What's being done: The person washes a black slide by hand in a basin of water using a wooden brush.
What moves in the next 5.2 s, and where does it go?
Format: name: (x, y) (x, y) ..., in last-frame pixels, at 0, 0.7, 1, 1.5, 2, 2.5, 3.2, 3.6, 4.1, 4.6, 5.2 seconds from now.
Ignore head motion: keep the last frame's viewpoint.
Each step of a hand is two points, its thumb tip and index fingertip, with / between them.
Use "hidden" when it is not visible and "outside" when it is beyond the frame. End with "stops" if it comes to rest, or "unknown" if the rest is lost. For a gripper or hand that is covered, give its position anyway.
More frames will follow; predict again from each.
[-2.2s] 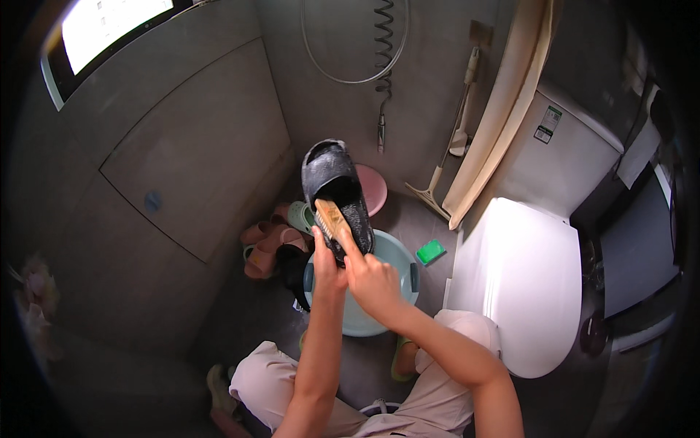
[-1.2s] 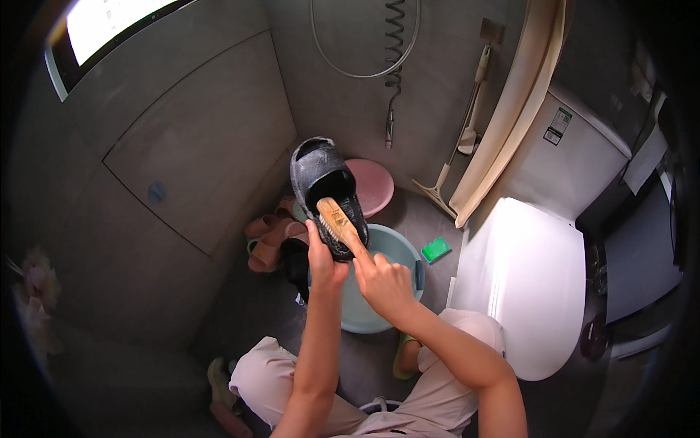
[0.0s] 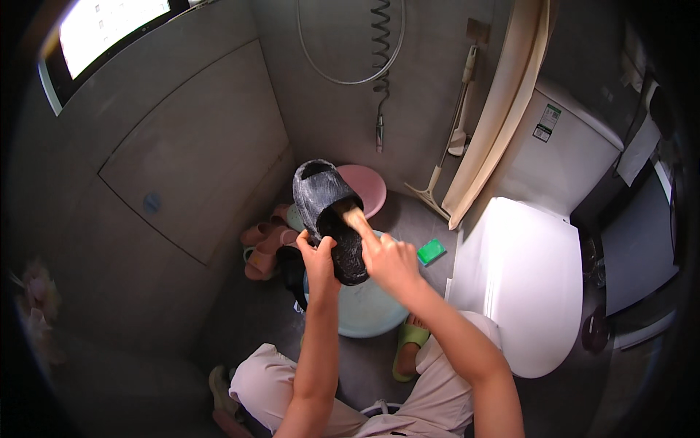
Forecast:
black slide sandal: (334, 220) (354, 227) (364, 230) (348, 225) (355, 223) (352, 233) (350, 236) (351, 231) (350, 229) (335, 229) (346, 233)
wooden scrub brush: (357, 221) (369, 223) (371, 215) (364, 241) (365, 231) (353, 237) (354, 250) (350, 246) (349, 246) (341, 259) (353, 245)
left hand: (331, 237)/(316, 226) (350, 252)/(335, 222) (358, 255)/(349, 219) (346, 251)/(322, 212) (360, 256)/(322, 211) (351, 258)/(329, 210) (348, 259)/(326, 212) (322, 230)/(325, 212) (320, 231)/(321, 214) (307, 229)/(307, 211) (331, 231)/(322, 215)
right hand: (365, 248)/(359, 215) (367, 244)/(370, 219) (373, 235)/(376, 214) (367, 271)/(374, 243) (364, 249)/(369, 224) (365, 260)/(364, 236) (367, 275)/(366, 243) (364, 276)/(362, 243) (361, 279)/(357, 248) (363, 296)/(355, 266) (367, 272)/(360, 233)

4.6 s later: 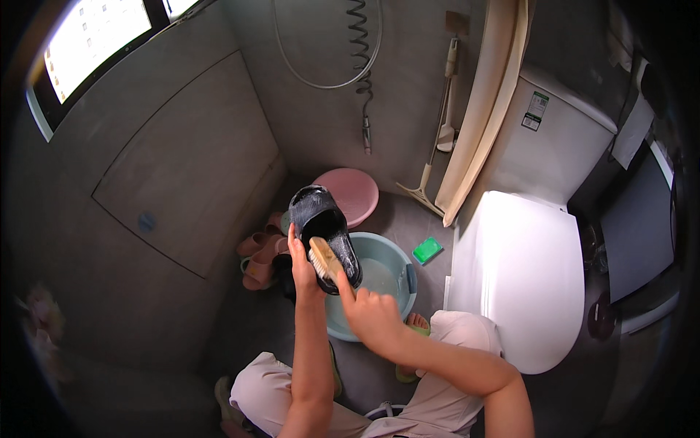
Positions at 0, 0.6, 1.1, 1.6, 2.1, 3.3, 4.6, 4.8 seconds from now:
black slide sandal: (325, 235) (335, 239) (332, 240) (341, 245) (333, 240) (327, 240) (290, 242) (284, 243)
wooden scrub brush: (330, 266) (343, 251) (343, 251) (360, 239) (341, 232) (346, 235) (325, 251) (322, 261)
left hand: (296, 238)/(296, 220) (320, 238)/(311, 223) (329, 249)/(313, 221) (338, 257)/(311, 218) (317, 239)/(338, 233) (318, 239)/(327, 232) (274, 252)/(291, 232) (270, 254)/(291, 230)
right hand: (354, 302)/(345, 272) (358, 278)/(348, 239) (356, 277)/(350, 245) (370, 254)/(360, 227) (357, 259)/(348, 229) (350, 253)/(345, 226) (347, 287)/(337, 252) (345, 298)/(333, 265)

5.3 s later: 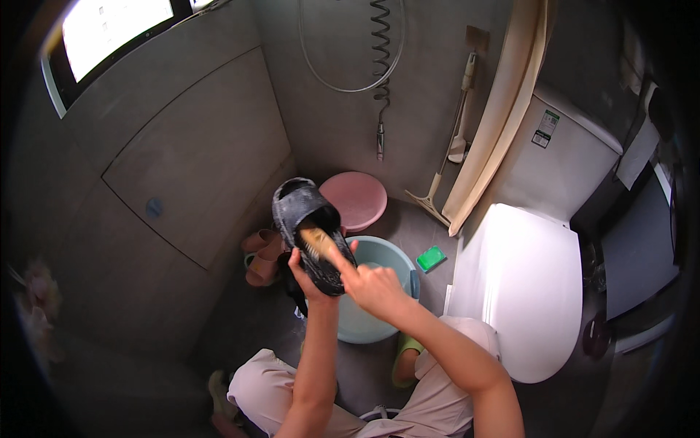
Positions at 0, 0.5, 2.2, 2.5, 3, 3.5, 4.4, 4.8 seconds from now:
black slide sandal: (313, 233) (326, 231) (362, 243) (363, 243) (341, 236) (351, 242) (347, 255) (346, 267)
wooden scrub brush: (327, 251) (339, 248) (368, 230) (374, 231) (353, 255) (371, 232) (438, 218) (445, 262)
left hand: (295, 250)/(318, 224) (308, 240)/(327, 231) (363, 261)/(357, 245) (363, 264)/(352, 243) (350, 262)/(338, 241) (352, 258)/(342, 240) (343, 254)/(339, 246) (341, 267)/(339, 260)
right hand: (347, 278)/(336, 244) (356, 281)/(348, 249) (374, 246)/(374, 231) (375, 249)/(376, 233) (360, 270)/(353, 240) (378, 253)/(370, 223) (440, 232)/(445, 223) (440, 274)/(447, 269)

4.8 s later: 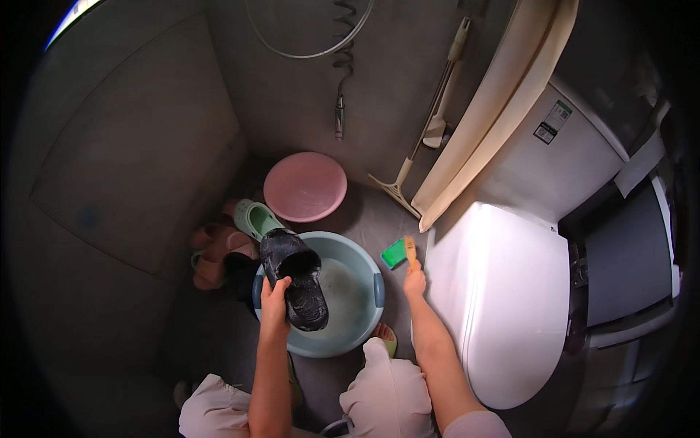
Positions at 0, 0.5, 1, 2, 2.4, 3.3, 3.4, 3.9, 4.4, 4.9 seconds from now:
black slide sandal: (294, 277) (301, 273) (298, 269) (240, 259) (248, 254) (288, 248) (275, 249) (269, 239) (285, 235) (269, 231)
wooden scrub brush: (411, 256) (406, 263) (398, 257) (268, 260) (280, 257) (300, 238) (284, 253) (285, 279) (293, 277) (276, 271)
left hand: (288, 278)/(285, 267) (293, 273)/(292, 265) (282, 270)/(291, 263) (250, 275)/(220, 231) (265, 266)/(228, 229) (280, 271)/(271, 241) (272, 265)/(260, 241) (223, 232)/(246, 220) (228, 223)/(259, 213) (217, 227)/(250, 211)
right hand: (406, 269)/(414, 263) (403, 277)/(410, 271) (396, 268)/(402, 260) (301, 276)/(269, 249) (307, 272)/(285, 241) (301, 258)/(304, 228) (299, 275)/(298, 241) (294, 300)/(290, 266) (301, 287)/(294, 258) (284, 279)/(285, 268)

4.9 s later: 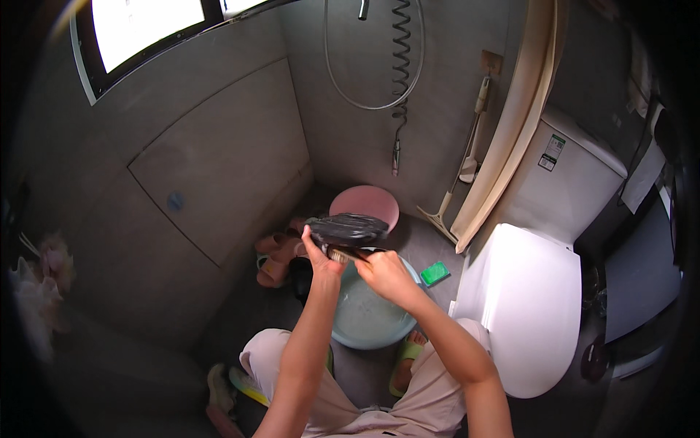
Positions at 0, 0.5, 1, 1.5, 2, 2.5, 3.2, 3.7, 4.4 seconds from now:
black slide sandal: (347, 232) (368, 238) (359, 241) (357, 242) (356, 242) (338, 242) (364, 244) (336, 235) (339, 242)
wooden scrub brush: (352, 255) (367, 258) (355, 263) (358, 261) (353, 256) (353, 262) (361, 264) (352, 263) (349, 267)
left hand: (309, 223)/(334, 217) (321, 231)/(341, 224) (321, 237)/(338, 232) (312, 236)/(335, 230) (317, 230)/(341, 227) (307, 229)/(333, 226) (324, 230)/(343, 228) (313, 234)/(333, 224) (321, 242)/(338, 233)
right hand: (358, 260)/(359, 255) (363, 265)/(363, 260) (360, 271)/(361, 271) (363, 266)/(366, 268) (357, 262)/(357, 257) (364, 269)/(361, 254) (359, 258)/(360, 250) (357, 273)/(359, 274) (354, 280)/(353, 275)

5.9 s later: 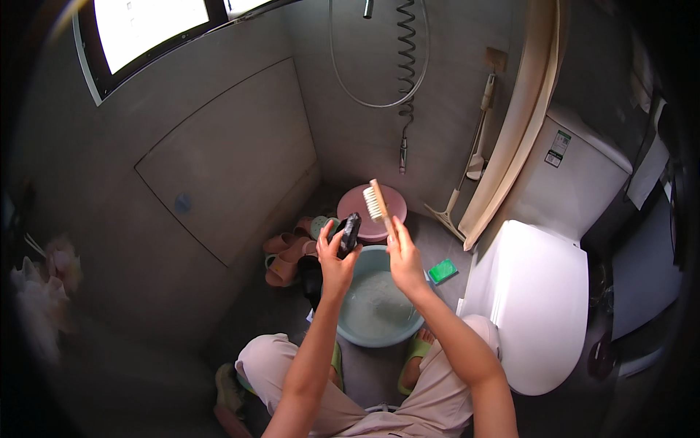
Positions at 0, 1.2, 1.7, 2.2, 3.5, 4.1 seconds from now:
black slide sandal: (347, 234) (329, 238) (362, 238) (363, 240) (375, 263) (373, 267)
wooden scrub brush: (384, 214) (355, 241) (387, 215) (424, 222) (357, 271) (398, 246)
left hand: (360, 248)/(349, 229) (346, 248)/(340, 237) (349, 243)/(339, 235) (324, 246)/(323, 244) (342, 266)/(349, 269) (340, 267)/(349, 269)
right hand: (386, 236)/(391, 219) (373, 262)/(369, 236) (392, 232)/(395, 209) (424, 237)/(428, 222) (369, 283)/(369, 262) (397, 259)/(398, 242)

